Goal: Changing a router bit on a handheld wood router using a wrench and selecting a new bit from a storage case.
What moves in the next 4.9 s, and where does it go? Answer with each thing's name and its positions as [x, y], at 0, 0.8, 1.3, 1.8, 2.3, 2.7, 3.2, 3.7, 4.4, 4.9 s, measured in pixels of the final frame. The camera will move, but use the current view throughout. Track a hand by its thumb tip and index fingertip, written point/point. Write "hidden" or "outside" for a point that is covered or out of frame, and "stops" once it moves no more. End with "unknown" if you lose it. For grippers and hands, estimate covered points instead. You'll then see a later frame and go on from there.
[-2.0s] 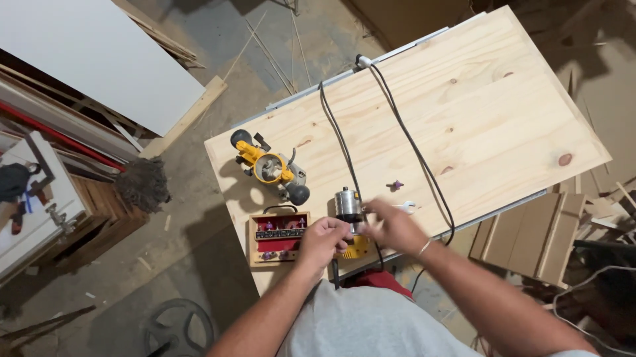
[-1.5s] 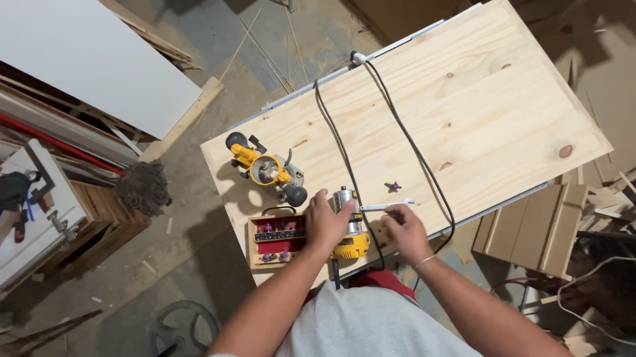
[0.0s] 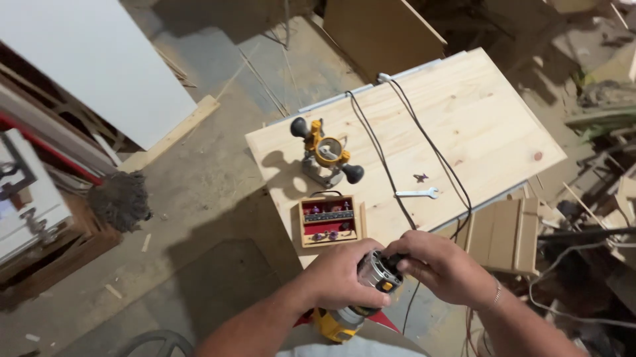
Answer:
yellow and silver router motor: [358, 296] [437, 340] outside outside outside outside [496, 355] [505, 349] [465, 326] [370, 288]
left hand: [386, 300]/[385, 264] outside/[429, 297] outside/[466, 342] outside/[467, 320] outside/[478, 318] outside/[489, 324] outside/[479, 303] [540, 348]/[497, 290] [483, 319]/[454, 276] [375, 268]/[361, 242]
right hand: [400, 264]/[388, 257] [439, 302]/[434, 287] [453, 312]/[451, 284] [495, 340]/[479, 313] outside/[506, 315] outside/[509, 319] [544, 347]/[507, 310] [524, 307]/[487, 297] [475, 254]/[439, 248] [420, 181]/[422, 171]

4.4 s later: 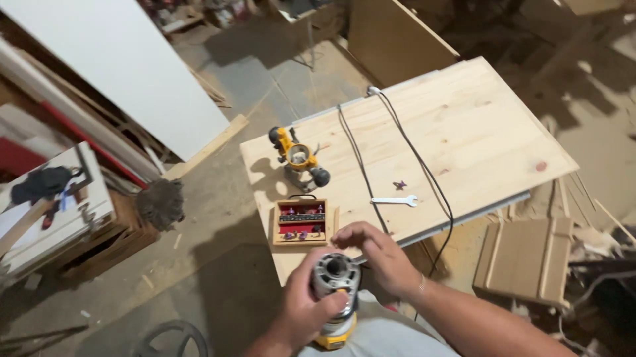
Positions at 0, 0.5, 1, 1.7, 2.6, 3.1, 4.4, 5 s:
yellow and silver router motor: [336, 300] [278, 266] [272, 256] [289, 258] [284, 259] [287, 263] [284, 265] [278, 258]
purple router bit: [399, 184] [395, 182] [340, 190] [318, 213] [306, 206] [312, 212] [307, 217] [289, 207]
left hand: [346, 293]/[344, 259] [280, 247]/[287, 229] [280, 240]/[293, 225] [302, 250]/[315, 229] [295, 245]/[307, 219] [302, 249]/[312, 223] [292, 248]/[308, 223] [282, 242]/[301, 215]
right hand: [364, 239]/[343, 236] [393, 188]/[398, 178] [344, 195]/[344, 188] [316, 226]/[313, 217] [316, 201]/[307, 198] [321, 204]/[311, 208] [313, 210]/[302, 212] [293, 218]/[281, 213]

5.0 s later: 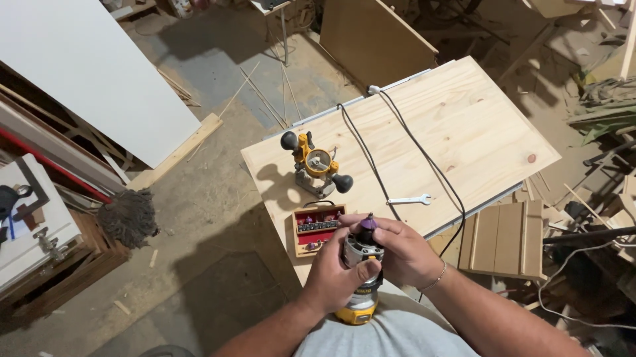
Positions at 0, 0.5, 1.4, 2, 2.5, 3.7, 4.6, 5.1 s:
yellow and silver router motor: [362, 280] [362, 280] [382, 278] [387, 274] [388, 271] [380, 268] [371, 266] [379, 269]
flat silver wrench: [409, 200] [409, 200] [409, 200] [409, 200] [409, 200] [409, 200] [412, 173] [388, 204]
purple router bit: [369, 223] [369, 226] [385, 221] [392, 218] [391, 213] [380, 212] [363, 209] [375, 217]
left hand: [378, 264]/[367, 228] [376, 265]/[368, 225] [397, 258]/[385, 224] [403, 254]/[389, 235] [403, 249]/[390, 223] [394, 243]/[381, 219] [377, 241]/[371, 229] [383, 248]/[384, 229]
right hand: [373, 234]/[350, 229] [374, 232]/[341, 223] [394, 229]/[359, 225] [398, 227]/[364, 216] [398, 222]/[365, 214] [396, 213]/[373, 218] [408, 172]/[412, 169] [393, 185]/[386, 179]

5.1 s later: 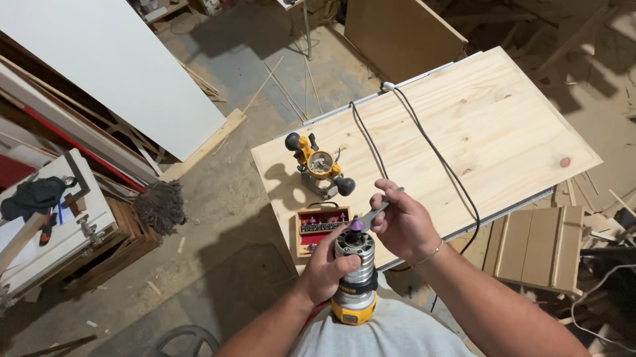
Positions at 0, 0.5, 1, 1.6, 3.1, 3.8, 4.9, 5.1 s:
yellow and silver router motor: [355, 279] [344, 280] [349, 296] [361, 302] [347, 310] [350, 312] [350, 305] [353, 291]
flat silver wrench: [378, 210] [370, 214] [359, 229] [343, 252] [346, 248] [344, 271] [370, 258] [361, 237]
purple router bit: [356, 225] [341, 225] [358, 234] [381, 246] [360, 267] [374, 285] [369, 279] [369, 260]
left hand: [358, 259]/[367, 237] [344, 259]/[358, 239] [362, 240]/[368, 236] [376, 283]/[387, 258] [343, 303]/[373, 290] [354, 321]/[381, 292] [350, 309]/[379, 281] [357, 291]/[379, 261]
right hand: [385, 191]/[378, 185] [383, 196]/[375, 205] [331, 284]/[325, 269] [293, 264]/[299, 258] [325, 211]/[330, 235] [326, 252]/[339, 255] [354, 231]/[371, 244] [344, 214]/[362, 224]

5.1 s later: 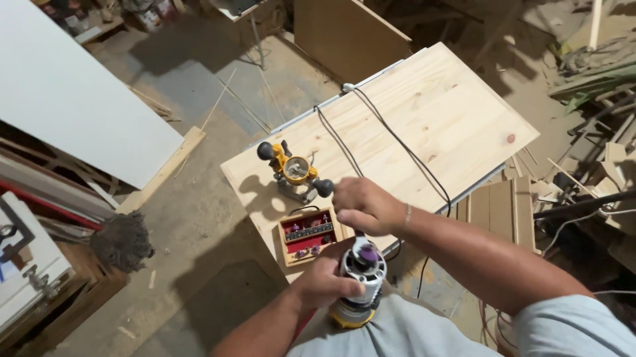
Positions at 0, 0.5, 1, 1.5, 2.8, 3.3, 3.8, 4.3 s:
yellow and silver router motor: [359, 288] [360, 270] [365, 270] [365, 278] [366, 246] [382, 205] [381, 201] [386, 200]
flat silver wrench: [359, 233] hidden hidden hidden [398, 201] [408, 202] [422, 212] [423, 207]
purple router bit: [369, 254] [362, 221] [371, 227] [371, 231] [341, 197] [355, 171] stops
left hand: [364, 286]/[376, 254] [362, 249]/[378, 245] [370, 262]/[389, 239] [365, 261]/[385, 259] [376, 212]/[364, 210] [393, 172]/[371, 183] [386, 170]/[371, 183] [389, 170]/[366, 183]
right hand: [340, 213]/[356, 220] [351, 199]/[364, 210] [355, 203]/[372, 215] [355, 210]/[372, 222] [391, 206]/[398, 209] [411, 207]/[417, 206] [422, 213]/[433, 223] [422, 207]/[425, 214]

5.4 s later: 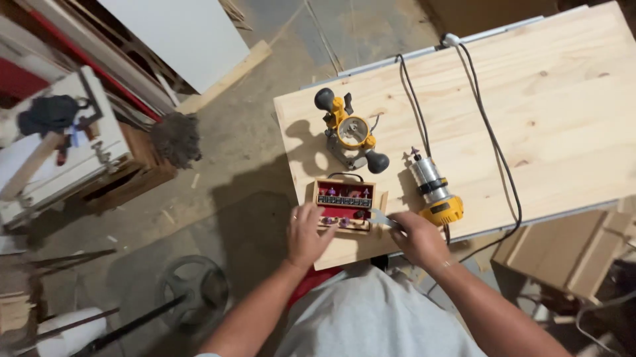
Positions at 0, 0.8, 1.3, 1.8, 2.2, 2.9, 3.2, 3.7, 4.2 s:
flat silver wrench: [389, 221] [389, 226] [370, 229] [338, 212] [342, 212] [308, 215] [307, 209] [301, 203] [296, 207]
wooden bit case with red lining: [343, 205] [343, 205] [343, 205] [343, 205] [343, 205] [308, 209] [306, 202] [301, 194] [295, 199]
clear sliding lid with wooden edge: [382, 206] [382, 206] [382, 206] [382, 206] [378, 207] [370, 228] [386, 235] [377, 217] [368, 218]
left hand: [336, 226]/[328, 211] [346, 216]/[349, 208] [335, 198]/[333, 187] [318, 207]/[317, 201] [318, 203]/[308, 203] [286, 199]/[280, 189] [278, 194]/[272, 189] [270, 183]/[261, 177] [265, 190]/[256, 182]
right hand: [391, 229]/[389, 215] [378, 229]/[382, 234] [370, 237]/[374, 227] [352, 211]/[351, 205] [374, 217]/[385, 220] [386, 254]/[398, 252] [412, 251]/[408, 253] [399, 250]/[394, 249] [388, 251]/[382, 249]

